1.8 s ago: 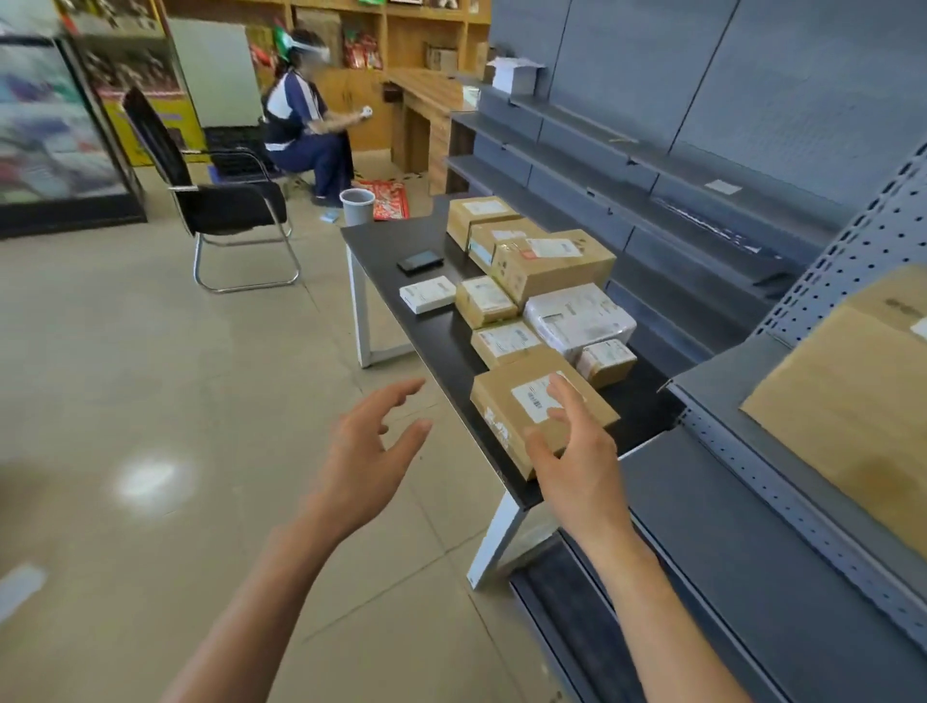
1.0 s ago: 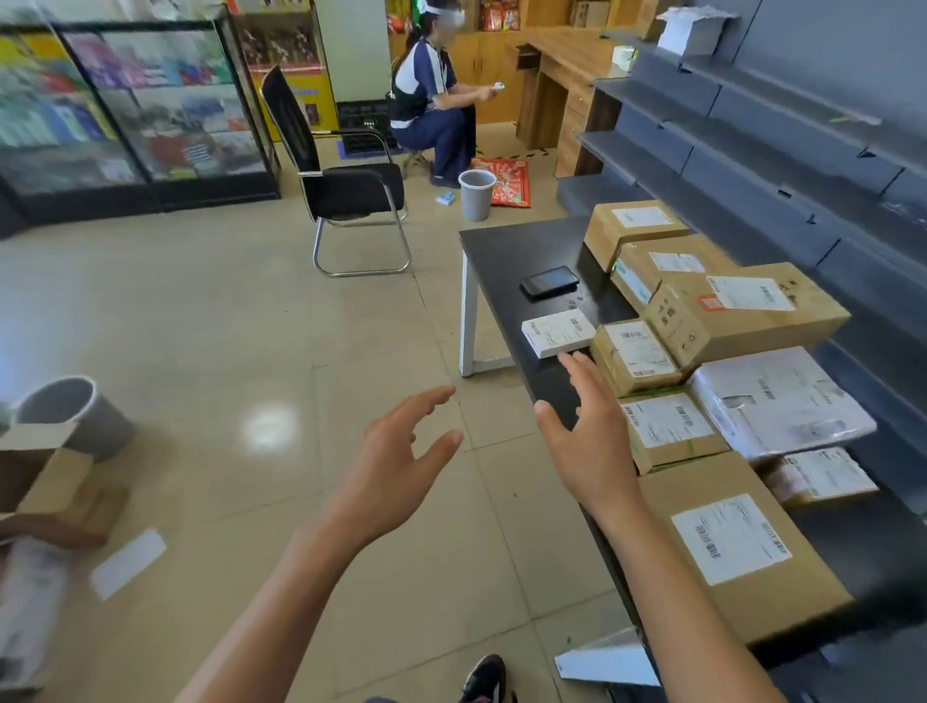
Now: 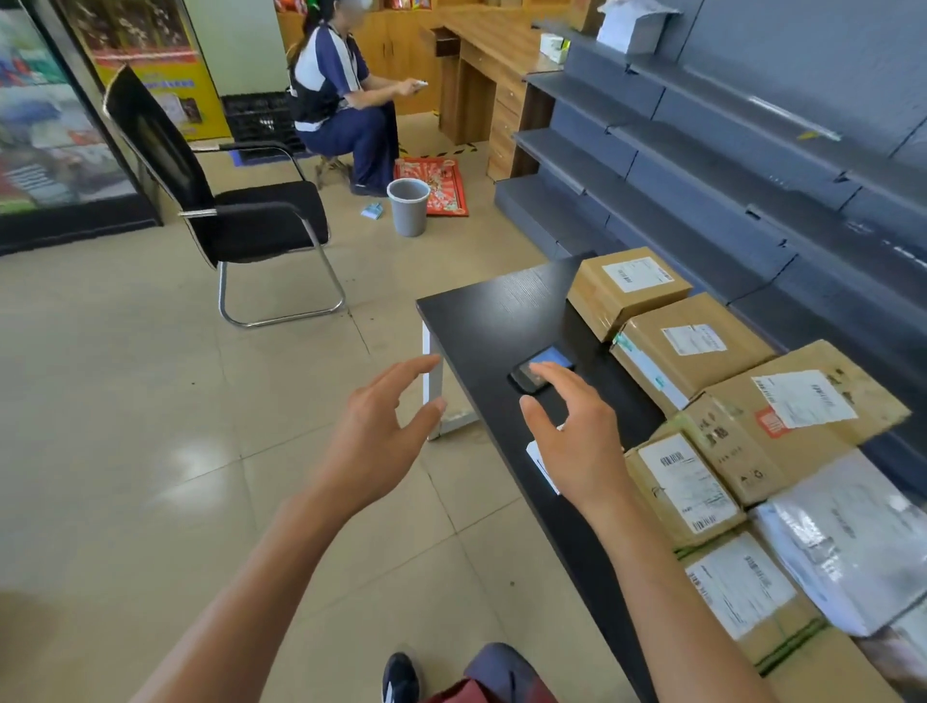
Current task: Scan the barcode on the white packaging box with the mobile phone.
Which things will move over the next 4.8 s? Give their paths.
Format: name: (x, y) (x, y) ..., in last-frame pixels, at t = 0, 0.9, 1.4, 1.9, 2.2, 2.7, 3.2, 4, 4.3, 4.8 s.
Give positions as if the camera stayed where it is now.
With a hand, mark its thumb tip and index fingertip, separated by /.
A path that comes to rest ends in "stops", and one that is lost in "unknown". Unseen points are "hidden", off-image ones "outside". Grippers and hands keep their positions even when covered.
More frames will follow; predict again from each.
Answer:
black mobile phone: (543, 368) (543, 368) (543, 368) (550, 362) (549, 363) (558, 374) (551, 437) (541, 446) (540, 445) (535, 440)
left hand: (437, 396)/(439, 356) (547, 276)/(556, 261) (537, 302)/(544, 303) (513, 312)/(521, 316) (518, 311)/(527, 316) (536, 326)/(547, 330) (538, 376)/(550, 384) (509, 438)/(542, 441) stops
right hand: (528, 395)/(532, 360) (577, 311)/(593, 293) (556, 354)/(574, 353) (517, 354)/(562, 376) (519, 363)/(568, 375) (527, 372)/(569, 395) (517, 431)/(557, 462) (506, 448)/(542, 470) stops

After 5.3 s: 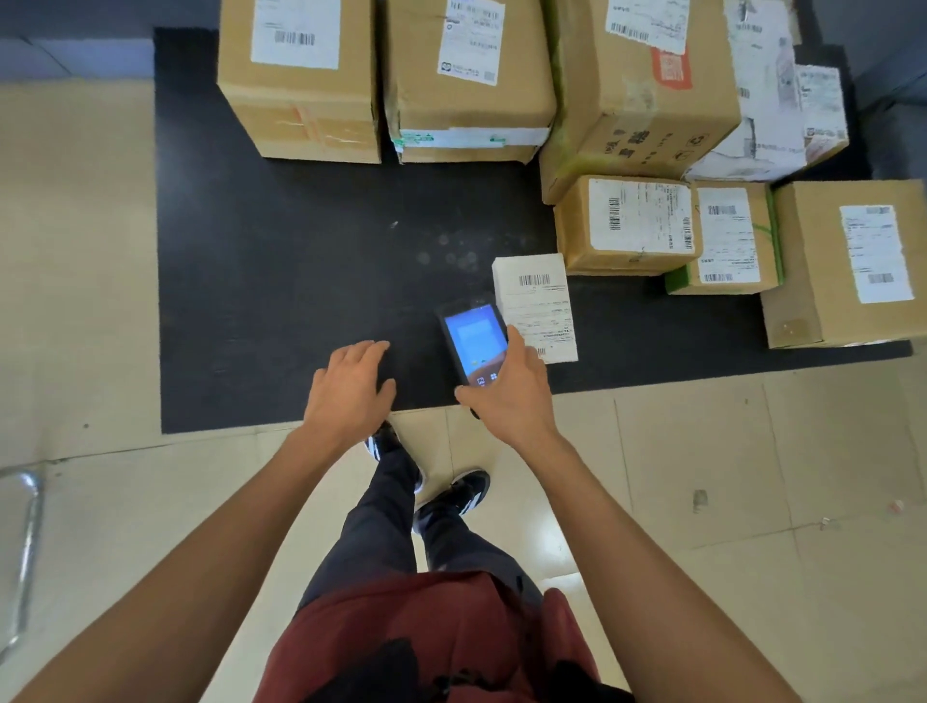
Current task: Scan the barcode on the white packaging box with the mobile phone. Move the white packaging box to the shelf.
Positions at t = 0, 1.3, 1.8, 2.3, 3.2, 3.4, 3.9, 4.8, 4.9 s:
black mobile phone: (475, 344) (412, 302) stops
small flat white box: (536, 306) (536, 306) (527, 308) (665, 221) outside outside outside outside outside
left hand: (386, 379)/(378, 342) (494, 274)/(494, 257) (499, 318)/(500, 300) (603, 231)/(641, 171) outside outside outside outside outside
right hand: (457, 389)/(504, 328) (565, 323)/(599, 300) (541, 339)/(559, 310) (664, 288)/(725, 249) outside outside outside outside outside

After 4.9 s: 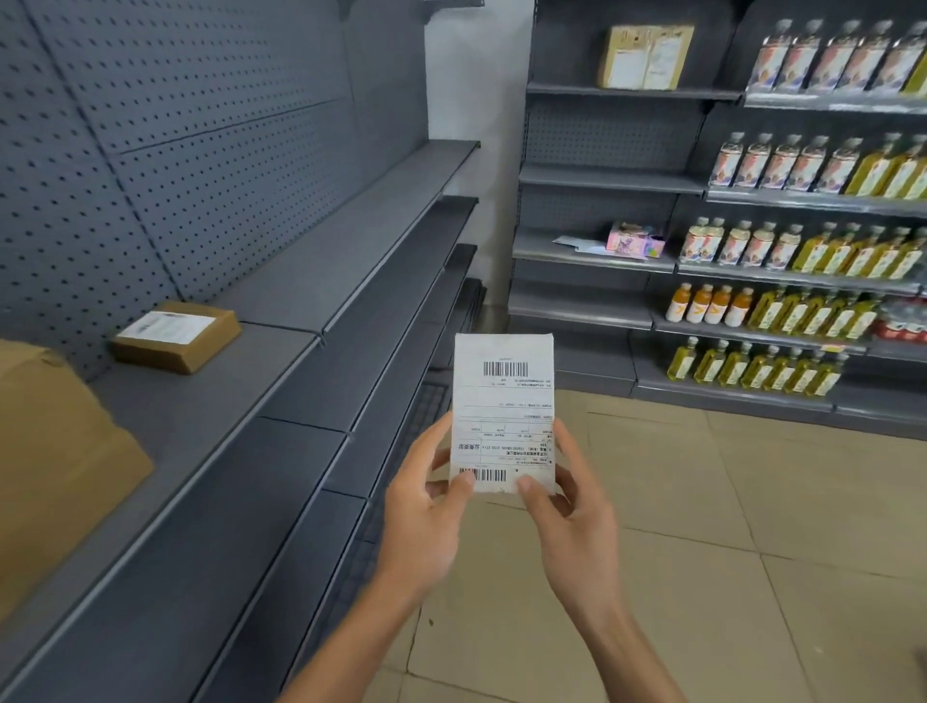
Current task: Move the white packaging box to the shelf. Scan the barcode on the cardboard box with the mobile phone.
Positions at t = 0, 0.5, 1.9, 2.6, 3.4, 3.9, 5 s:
small flat white box: (503, 412) (458, 299) (279, 266) (259, 285) (254, 287) (254, 287) hidden
left hand: (465, 476)/(459, 415) (429, 339)/(422, 298) (294, 272)/(274, 252) (284, 291)/(266, 281) (291, 286)/(264, 278) (326, 369)/(294, 382) outside
right hand: (523, 486)/(549, 421) (477, 340)/(486, 299) (314, 261)/(296, 249) (287, 271)/(273, 264) (286, 255)/(273, 254) (287, 341)/(264, 345) outside

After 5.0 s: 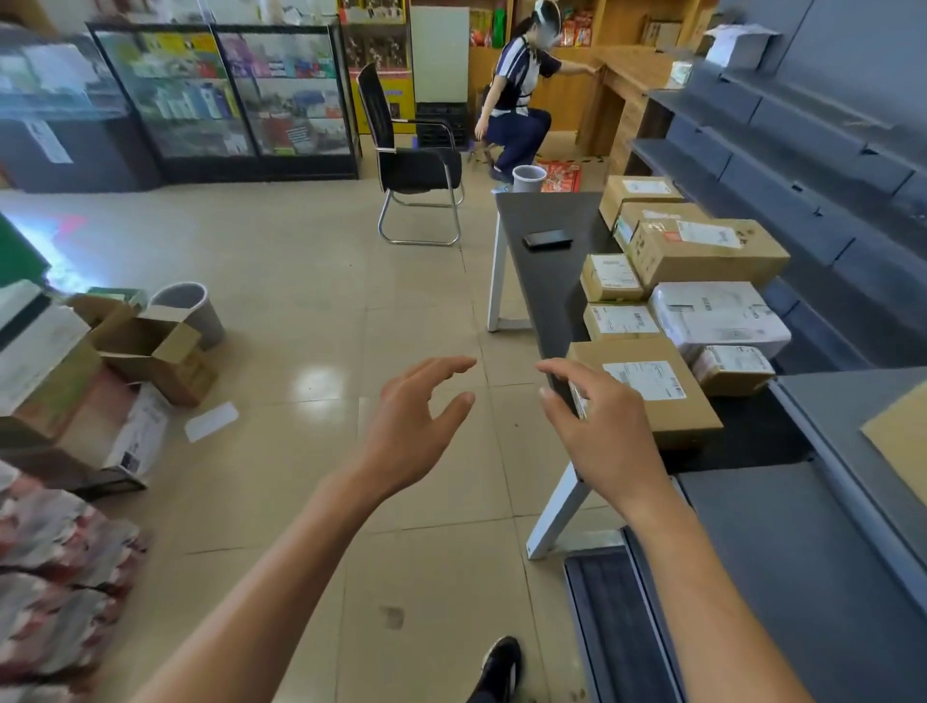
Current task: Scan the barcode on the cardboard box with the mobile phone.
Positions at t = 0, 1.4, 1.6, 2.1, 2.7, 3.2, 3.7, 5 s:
black mobile phone: (547, 239) (547, 239) (547, 239) (547, 239) (547, 239) (547, 239) (552, 236) (590, 245)
left hand: (466, 393)/(473, 360) (424, 176)/(427, 164) (440, 165)/(444, 153) (490, 139)/(494, 130) (538, 160)/(546, 157) (541, 191)/(550, 192) (536, 199)/(545, 201) (571, 237)/(584, 241)
right hand: (545, 388)/(540, 362) (462, 178)/(461, 169) (472, 169)/(471, 160) (516, 146)/(516, 139) (547, 193)/(557, 192) (535, 231)/(560, 243) (533, 233)/(564, 241) (566, 243)/(598, 256)

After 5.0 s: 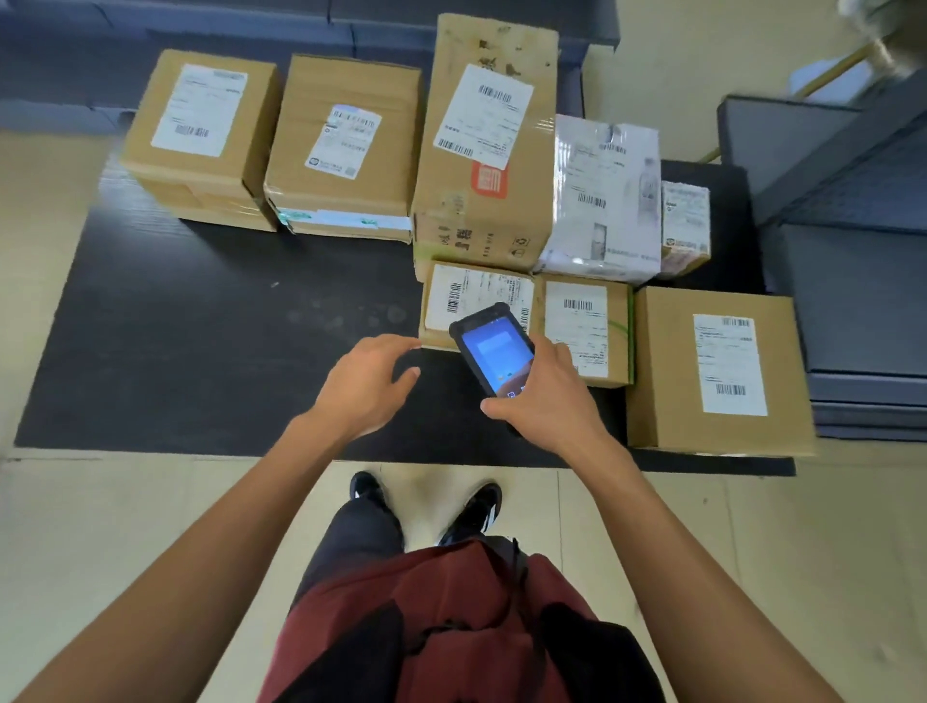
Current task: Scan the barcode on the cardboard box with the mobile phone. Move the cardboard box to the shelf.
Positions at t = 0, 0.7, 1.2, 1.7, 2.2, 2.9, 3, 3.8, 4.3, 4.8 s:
black mobile phone: (497, 354) (488, 355) (486, 368) (487, 372) (422, 370) (369, 336) (370, 338) (362, 355) stops
small brown cardboard box with white label: (475, 302) (475, 302) (475, 302) (475, 302) (475, 302) (475, 302) (475, 302) (475, 302) (476, 309) (524, 310)
left hand: (414, 368)/(418, 338) (417, 357)/(428, 314) (417, 361)/(426, 315) (417, 361)/(427, 314) (356, 361)/(358, 321) (292, 382)/(296, 351) (294, 382)/(298, 351) (399, 322)/(402, 290) (433, 313)/(436, 285) (456, 320)/(469, 277)
right hand: (484, 404)/(522, 346) (478, 406)/(518, 350) (475, 420)/(519, 367) (477, 426)/(520, 372) (412, 419)/(460, 359) (356, 371)/(404, 331) (354, 371)/(404, 334) (487, 345)/(515, 321) (496, 337)/(530, 313) (543, 350)/(607, 330)

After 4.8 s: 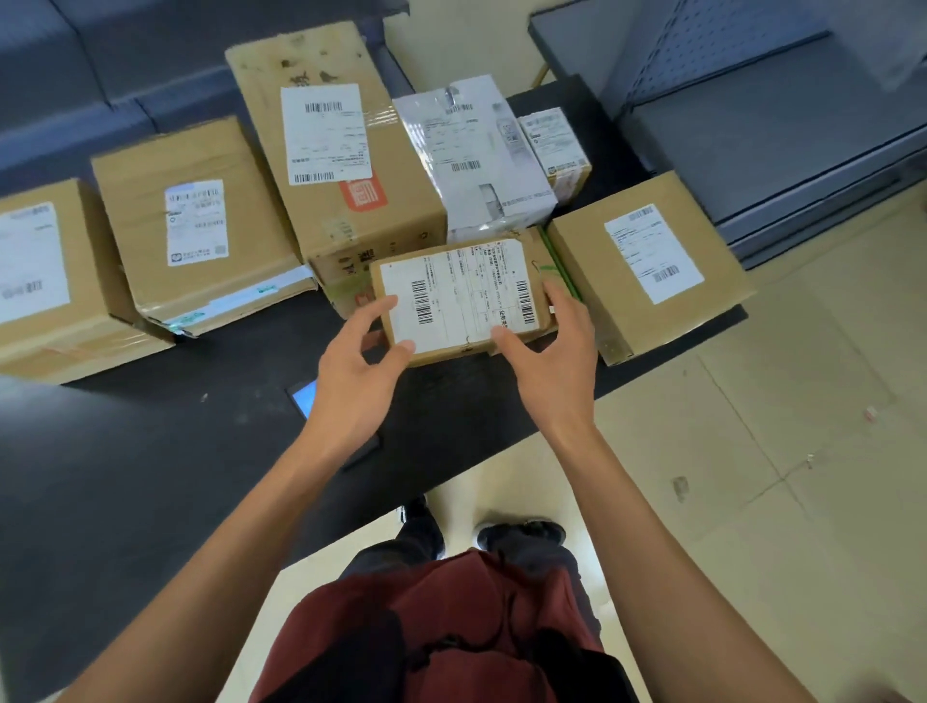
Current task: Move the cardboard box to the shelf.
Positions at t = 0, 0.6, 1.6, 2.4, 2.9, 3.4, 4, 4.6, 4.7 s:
small brown cardboard box with white label: (461, 299) (898, 277) outside outside outside outside outside outside outside
left hand: (404, 342)/(395, 296) (799, 317)/(833, 237) outside outside outside outside outside outside outside
right hand: (498, 327)/(543, 279) outside outside outside outside outside outside outside outside

